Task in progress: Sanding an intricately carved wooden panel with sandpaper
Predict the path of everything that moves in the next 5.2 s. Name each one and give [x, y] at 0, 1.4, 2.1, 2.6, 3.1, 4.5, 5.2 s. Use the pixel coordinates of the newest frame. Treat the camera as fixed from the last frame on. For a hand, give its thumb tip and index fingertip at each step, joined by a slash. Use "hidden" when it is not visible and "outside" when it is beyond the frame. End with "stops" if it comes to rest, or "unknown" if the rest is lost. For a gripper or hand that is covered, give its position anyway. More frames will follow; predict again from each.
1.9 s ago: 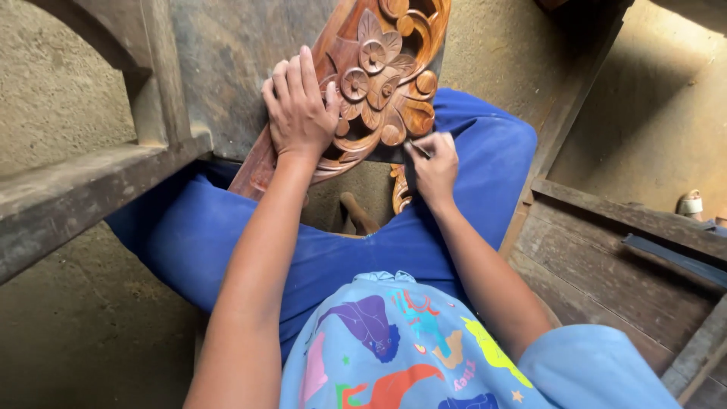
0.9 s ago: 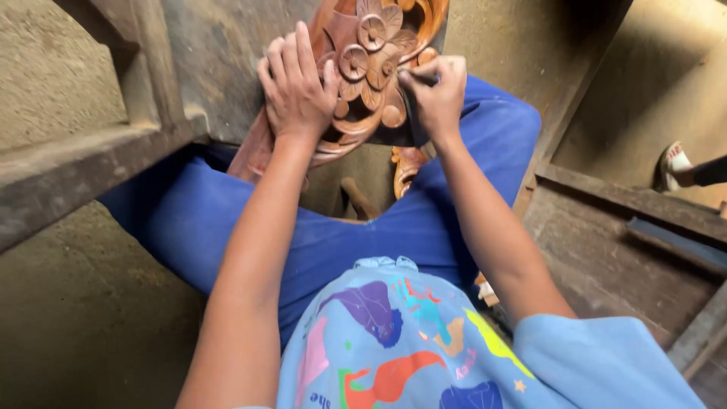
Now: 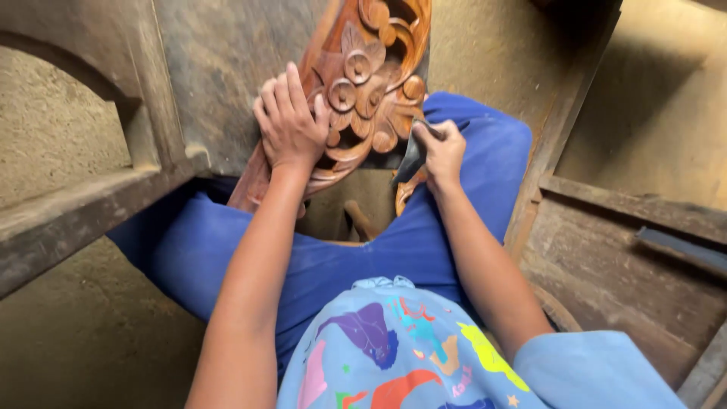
grey and yellow sandpaper: [416, 150] [445, 126] [446, 88] [421, 64] [408, 95] [439, 91] [434, 132]
left hand: [320, 98]/[288, 66] [316, 100]/[286, 66] [314, 103]/[284, 70] [316, 114]/[283, 81] [319, 115]/[286, 81] [318, 115]/[284, 80] [344, 185]/[321, 121]
right hand: [419, 129]/[427, 135] [413, 138]/[403, 121] [452, 98]/[442, 76] [419, 88]/[415, 61] [405, 108]/[402, 100] [430, 89]/[418, 92] [435, 139]/[432, 135]

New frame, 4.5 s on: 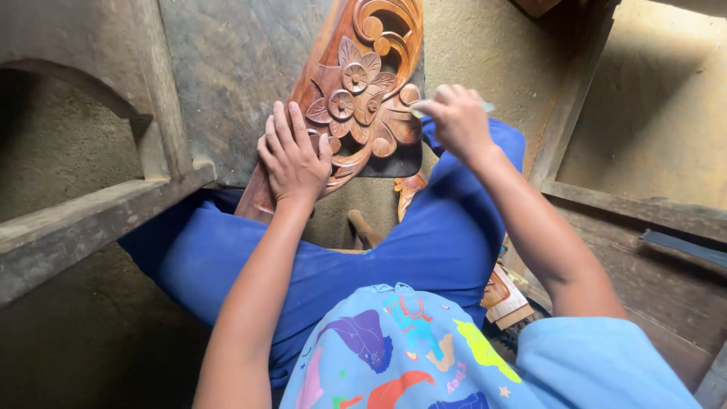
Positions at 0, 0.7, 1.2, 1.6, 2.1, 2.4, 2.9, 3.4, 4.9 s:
carved wooden panel: [350, 93] [350, 93] [371, 63] [382, 108] [364, 119] [365, 113] stops
grey and yellow sandpaper: [437, 108] [435, 146] [462, 172] [473, 181] [363, 180] [374, 177] [376, 167] [403, 135] [319, 212]
left hand: [324, 133]/[293, 103] [350, 198]/[327, 138] [351, 160]/[355, 122] [312, 138]/[320, 133] [285, 172]/[310, 139] [289, 165]/[307, 132] [292, 166]/[309, 129] [288, 166]/[304, 131] [307, 198]/[302, 186]
right hand: [429, 106]/[418, 109] [436, 153]/[433, 148] [460, 168]/[452, 161] [482, 174]/[474, 165] [361, 191]/[356, 183] [375, 190]/[383, 189] [361, 184]/[354, 182] [365, 165]/[357, 161] [397, 186]/[394, 191]

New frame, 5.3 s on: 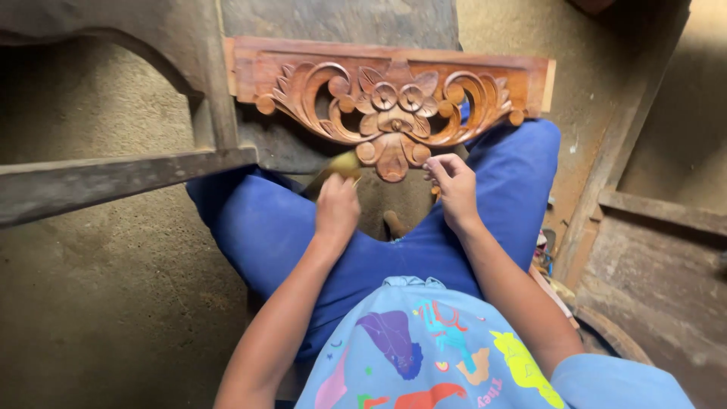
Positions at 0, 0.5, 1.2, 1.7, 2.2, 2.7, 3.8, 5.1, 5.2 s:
carved wooden panel: [398, 100] [397, 102] [391, 105] [394, 76] [387, 90] [396, 86] stops
grey and yellow sandpaper: [336, 170] [341, 150] [472, 186] [503, 192] [498, 196] [475, 128] [428, 160] [389, 133] [404, 149]
left hand: [353, 189]/[352, 186] [365, 161]/[366, 148] [392, 173]/[381, 176] [369, 145]/[356, 152] [324, 123]/[320, 124] [383, 266]/[395, 260] [340, 110]/[317, 78] [337, 105]/[317, 73] [339, 106]/[319, 71]
right hand: [430, 162]/[429, 163] [411, 162]/[438, 140] [484, 165]/[489, 167] [547, 163]/[529, 171] [504, 178]/[517, 171] [466, 137]/[471, 146] [410, 180]/[398, 149] [377, 133]/[373, 119] [390, 155]/[379, 131]

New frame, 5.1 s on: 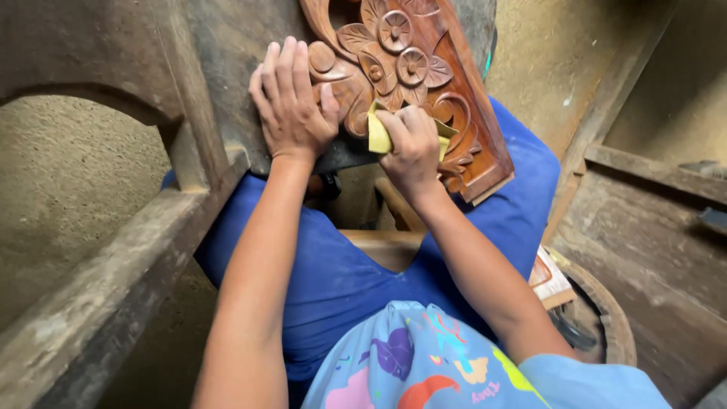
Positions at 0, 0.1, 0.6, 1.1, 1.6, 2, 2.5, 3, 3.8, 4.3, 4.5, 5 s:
grey and yellow sandpaper: [400, 131] [418, 152] [397, 135] [427, 122] [392, 119] [386, 86] [384, 77] [386, 73] [410, 59] [411, 83] [409, 107] [403, 136]
left hand: [328, 89]/[299, 43] [331, 89]/[302, 41] [330, 95]/[301, 50] [331, 96]/[300, 52] [325, 91]/[295, 50] [321, 87]/[296, 47] [321, 84]/[297, 46] [322, 85]/[297, 47] [319, 86]/[296, 48] [317, 89]/[294, 48] [315, 90]/[293, 52] [365, 160]/[356, 132]
right hand: [384, 129]/[379, 112] [399, 156]/[387, 129] [387, 127]/[379, 98] [432, 135]/[421, 106] [375, 120]/[357, 104] [362, 116]/[358, 115] [375, 107]/[368, 103] [377, 97]/[371, 90] [402, 68]/[400, 67] [410, 86]/[407, 86] [373, 131]/[360, 95] [394, 153]/[391, 140]

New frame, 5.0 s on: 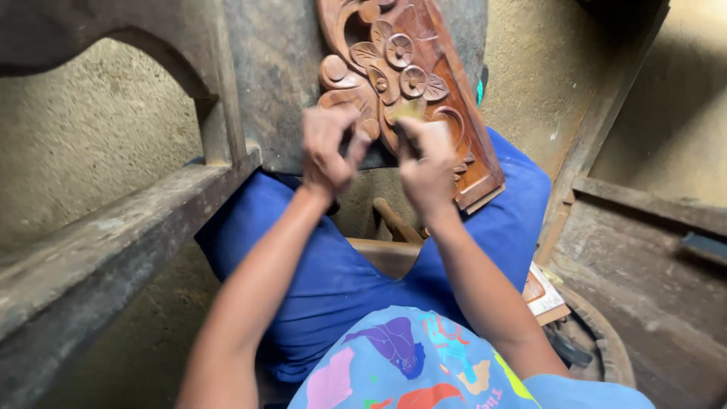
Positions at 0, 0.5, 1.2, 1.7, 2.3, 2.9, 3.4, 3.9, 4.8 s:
carved wooden panel: [403, 67] [422, 60] [434, 46] [434, 46] [434, 46] [415, 62] [427, 95] [422, 83] [429, 104]
grey and yellow sandpaper: [406, 116] [418, 120] [401, 87] [394, 88] [389, 70] [480, 150] [473, 204] [412, 79] [424, 44]
left hand: [371, 135]/[364, 112] [358, 107]/[350, 89] [367, 98]/[351, 75] [365, 96]/[347, 73] [357, 102]/[345, 70] [387, 131]/[359, 87] [371, 92]/[362, 52] [362, 84]/[359, 45] [360, 83]/[355, 45]
right hand: [396, 133]/[394, 119] [416, 126]/[417, 108] [397, 108]/[396, 76] [386, 105]/[390, 79] [398, 86]/[409, 45] [484, 131]/[484, 138] [471, 200]/[476, 194] [419, 84]/[417, 74] [421, 43]/[422, 40]

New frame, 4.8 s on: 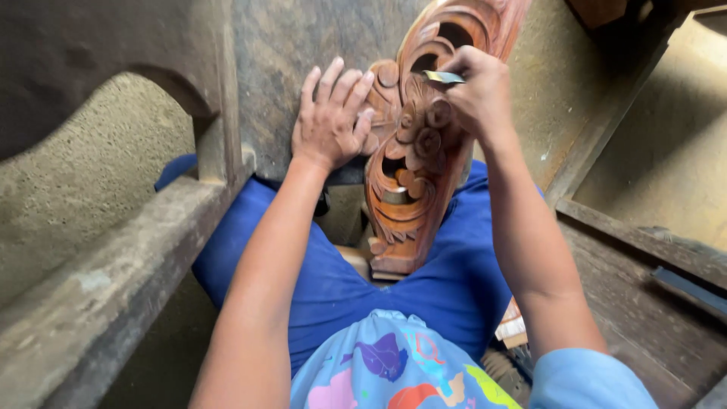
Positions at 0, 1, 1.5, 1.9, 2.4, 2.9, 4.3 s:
grey and yellow sandpaper: [444, 77] [419, 262] [390, 278] [384, 266] [403, 262] [397, 247] [387, 222]
left hand: [370, 110]/[369, 69] [373, 135]/[371, 105] [371, 136]/[365, 125] [370, 135]/[355, 137] [369, 132]/[357, 128] [370, 132]/[358, 131] [371, 138]/[366, 112]
right hand: [440, 76]/[442, 74] [406, 270]/[396, 258] [384, 278]/[402, 281] [375, 261]/[398, 265] [399, 270]/[401, 267] [390, 254]/[405, 249] [370, 224]/[395, 223]

